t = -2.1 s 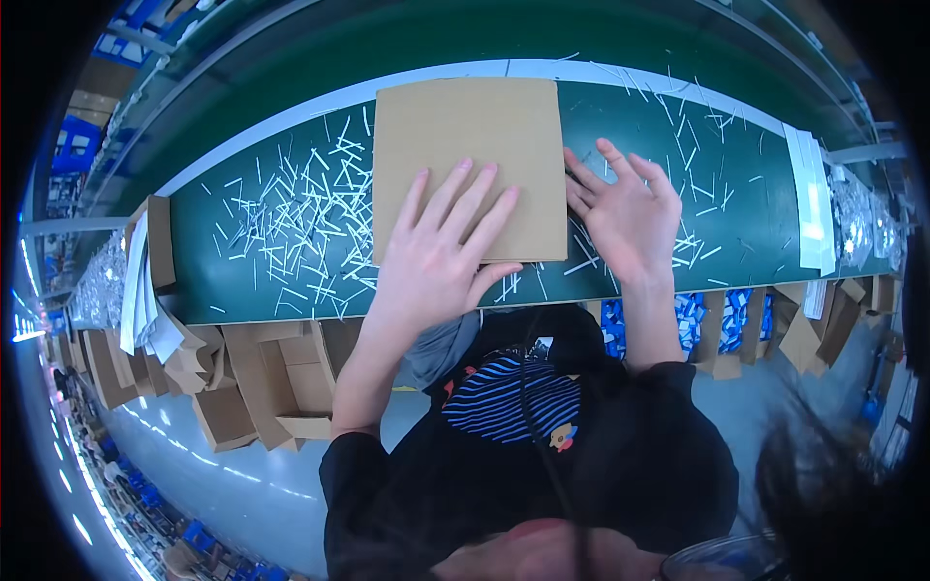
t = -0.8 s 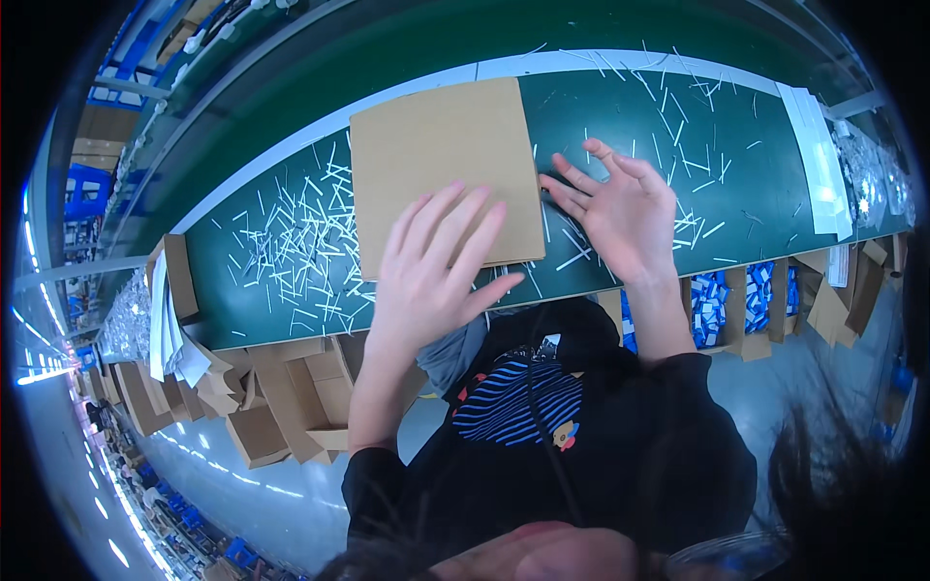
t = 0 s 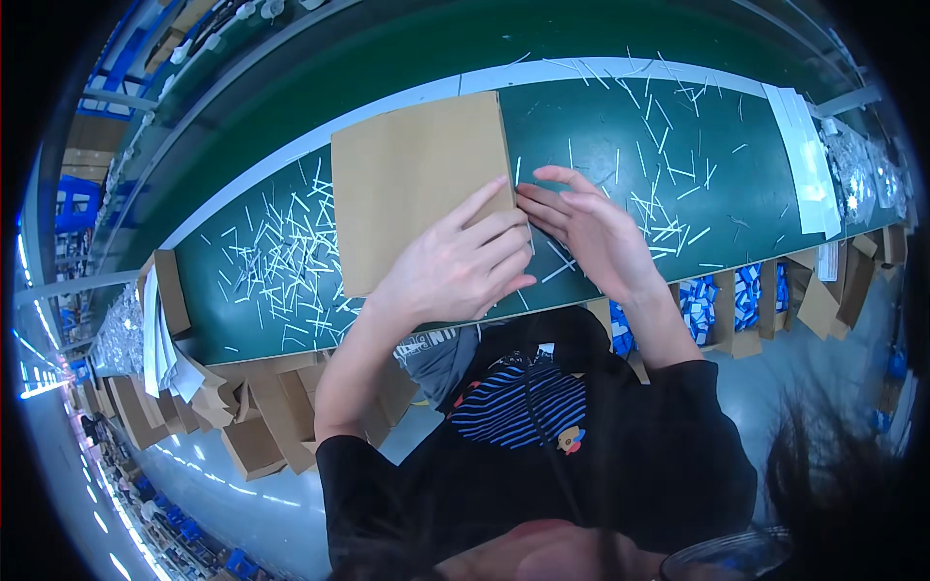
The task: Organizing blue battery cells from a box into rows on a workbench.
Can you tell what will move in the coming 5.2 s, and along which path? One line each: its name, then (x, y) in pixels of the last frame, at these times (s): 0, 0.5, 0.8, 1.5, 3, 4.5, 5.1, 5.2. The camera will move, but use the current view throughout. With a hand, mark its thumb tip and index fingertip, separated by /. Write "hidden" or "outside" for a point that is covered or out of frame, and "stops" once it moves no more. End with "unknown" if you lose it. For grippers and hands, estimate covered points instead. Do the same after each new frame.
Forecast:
brown cardboard box with hinged lid: (423, 193) (420, 201) (420, 201) (417, 202) (406, 200) (429, 210) (423, 213) (421, 213)
left hand: (529, 271)/(514, 255) (508, 294)/(502, 268) (463, 303)/(452, 275) (503, 291)/(500, 256) (489, 280)/(500, 278) (524, 293)/(521, 254) (241, 285)/(192, 290) (316, 298)/(268, 287)
right hand: (569, 195)/(526, 175) (585, 182)/(536, 162) (597, 165)/(555, 158) (615, 170)/(570, 166) (498, 202)/(490, 223) (523, 125)/(492, 165) (506, 166)/(500, 115) (497, 192)/(490, 135)

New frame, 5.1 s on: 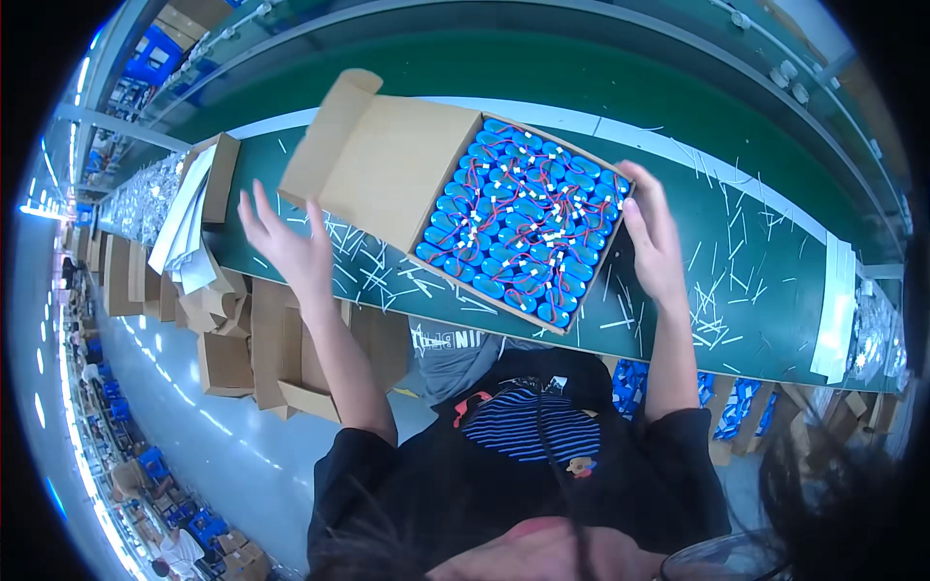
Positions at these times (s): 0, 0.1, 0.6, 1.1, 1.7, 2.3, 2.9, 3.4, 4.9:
brown cardboard box with hinged lid: (520, 221) (519, 220) (522, 219) (513, 291) (515, 333) (498, 155) (485, 159) (332, 195) hidden
left hand: (309, 204)/(260, 183) (383, 251)/(347, 218) (422, 240)/(423, 269) (459, 373)/(451, 356) (449, 410)/(422, 393) (446, 176)/(404, 125) (475, 285)/(358, 182) (265, 314)/(203, 245) (391, 88)/(388, 73)
right hand: (612, 216)/(625, 172) (597, 234)/(608, 184) (537, 324)/(541, 317) (561, 359)/(562, 362) (567, 406)/(574, 407) (554, 80)/(549, 53) (599, 56)/(555, 20) (500, 28)/outside (423, 57)/(421, 48)

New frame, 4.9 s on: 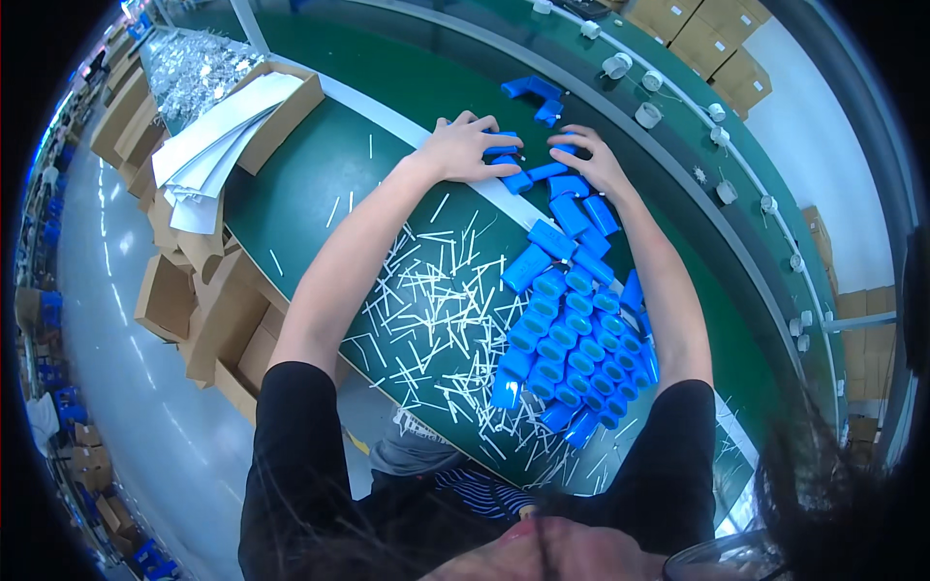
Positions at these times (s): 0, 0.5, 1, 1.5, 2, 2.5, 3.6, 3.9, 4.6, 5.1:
left hand: (509, 165)/(513, 144) (422, 158)/(421, 144) (394, 128)/(396, 125) (393, 126)/(396, 120) (412, 137)/(417, 126) (403, 133)/(409, 123) (376, 123)/(392, 116) (377, 117)/(394, 112) (463, 181)/(475, 157) (571, 371)/(639, 339)
right hand: (553, 155)/(553, 140) (485, 190)/(472, 185) (459, 71)/(488, 58) (465, 123)/(486, 115) (458, 113)/(466, 107) (458, 112)/(458, 110) (596, 243)/(585, 230) (672, 301)/(661, 277) (625, 402)/(653, 361) (573, 392)/(617, 348)

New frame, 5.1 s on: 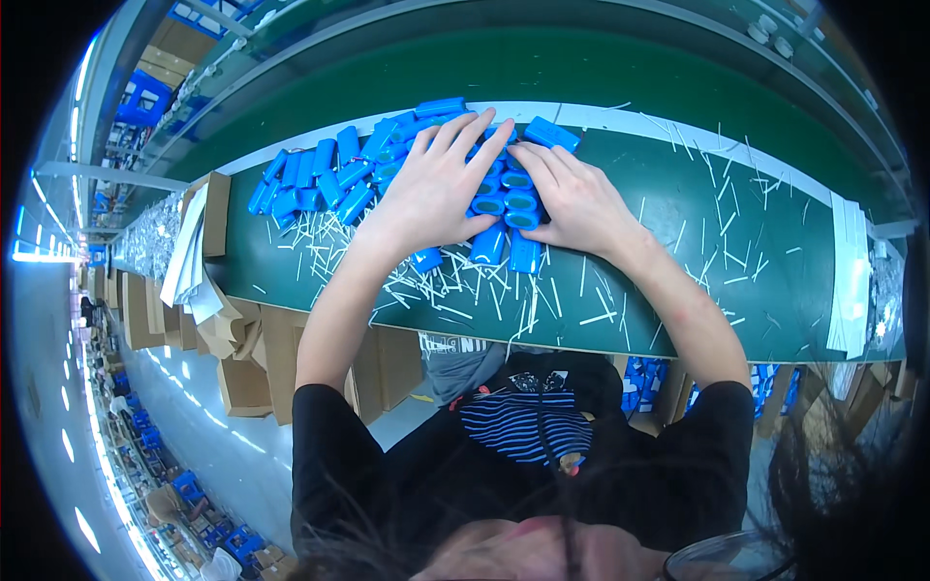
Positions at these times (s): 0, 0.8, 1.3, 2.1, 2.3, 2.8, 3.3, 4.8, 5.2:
blue battery pack: hidden (659, 236) (673, 276) (673, 276) (673, 276) (691, 233) (678, 236) (686, 230) (686, 230)
blue battery pack: hidden (646, 216) (640, 243) (655, 219) (654, 227) (654, 227) (652, 226) (663, 224) (663, 224)
blue battery pack: hidden (639, 163) (616, 171) (612, 185) stops
blue battery pack: hidden (558, 196) (564, 200) (573, 208) (569, 214) (569, 208) (572, 198) (583, 183) (583, 183)
blue battery pack: (551, 137) (551, 137) (551, 137) (549, 132) (552, 132) (552, 132) (552, 132) (571, 127) (573, 126)
left hand: (493, 204)/(512, 128) (503, 192)/(510, 166) (613, 215)/(617, 178) (596, 219)/(611, 179) (579, 217)/(603, 173) (560, 228)/(593, 170) (557, 220)/(583, 172) (543, 163)/(540, 126) (524, 204)/(526, 181)
right hand: (525, 224)/(518, 154) (641, 225)/(636, 168) (650, 259)/(648, 216) (658, 251)/(670, 224) (665, 284)/(679, 249) (694, 254)/(687, 219) (679, 261)/(663, 226) unknown

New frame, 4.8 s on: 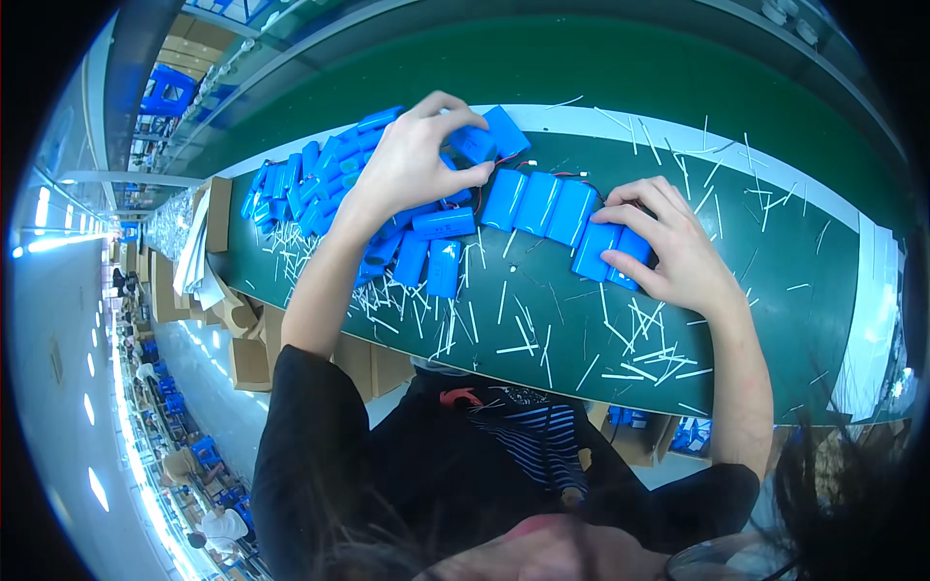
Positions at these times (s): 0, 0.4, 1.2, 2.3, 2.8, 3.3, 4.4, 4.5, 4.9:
blue battery pack: (596, 250) (596, 250) (596, 250) (596, 250) (594, 250) (606, 232) hidden hidden hidden
blue battery pack: (571, 212) (571, 212) (571, 212) (571, 212) (569, 225) (577, 213) (726, 175) stops
blue battery pack: (536, 203) (536, 203) (536, 203) (536, 203) (536, 203) (539, 204) (704, 167) stops
blue battery pack: (504, 199) (504, 199) (504, 199) (504, 199) (504, 199) (504, 199) (674, 159) stops
blue battery pack: (445, 267) (445, 267) (491, 267) (510, 262) (512, 265) (516, 262) hidden hidden hidden
blue battery pack: (411, 259) (411, 259) (460, 277) (473, 281) (479, 286) (484, 276) (549, 214) stops
blue battery pack: hidden hidden hidden (439, 305) hidden hidden (456, 199) stops
left hand: (483, 172)/(481, 131) (455, 219)/(456, 194) (463, 311)/(472, 268) (440, 309)/(426, 285) (503, 308)/(496, 242) (522, 290)/(510, 219) (679, 201)/(682, 133) (682, 199)/(684, 127) (689, 202)/(683, 130)

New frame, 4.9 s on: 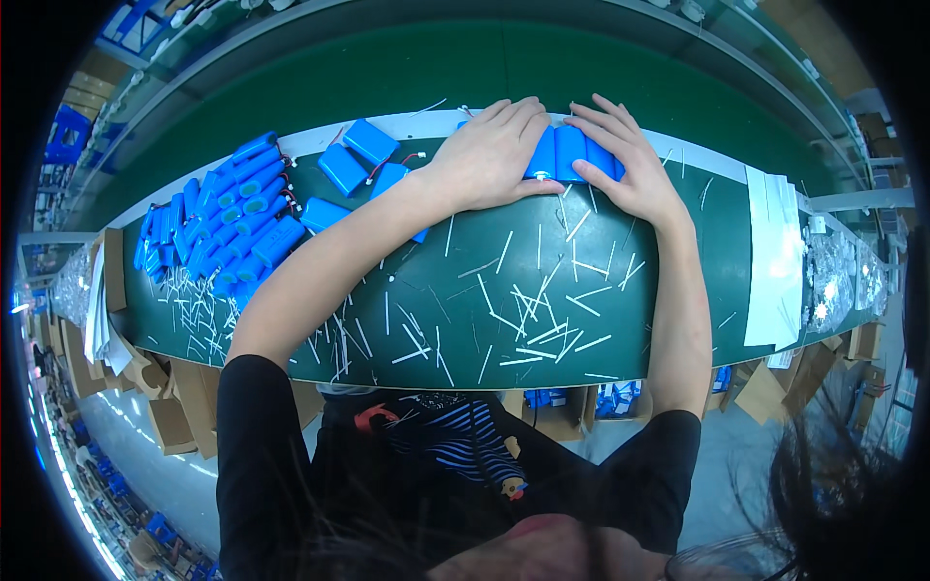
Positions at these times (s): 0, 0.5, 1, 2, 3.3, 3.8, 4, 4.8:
blue battery pack: (599, 157) (568, 156) stops
blue battery pack: (570, 153) (535, 152) stops
blue battery pack: (541, 153) (504, 149) stops
blue battery pack: (416, 228) (416, 228) (416, 228) (436, 153) stops
blue battery pack: (392, 183) (392, 183) (392, 183) (408, 158) stops
blue battery pack: (327, 218) (327, 218) (327, 218) (327, 218) (379, 282) (383, 284) (374, 290) (394, 308)
left hand: (561, 184)/(549, 117) (421, 168)/(433, 94) (407, 152)/(391, 114) (370, 179)/(385, 120) (305, 260)/(290, 235) (321, 309)/(304, 295) (329, 310)/(307, 293) (301, 295)/(292, 274)
right hand: (571, 163)/(571, 120) (591, 145)/(588, 106) (498, 203)/(492, 173) (413, 184)/(400, 136) (353, 257)/(336, 240) (388, 297)/(365, 273) (368, 303)/(347, 272) (394, 300)/(385, 281)

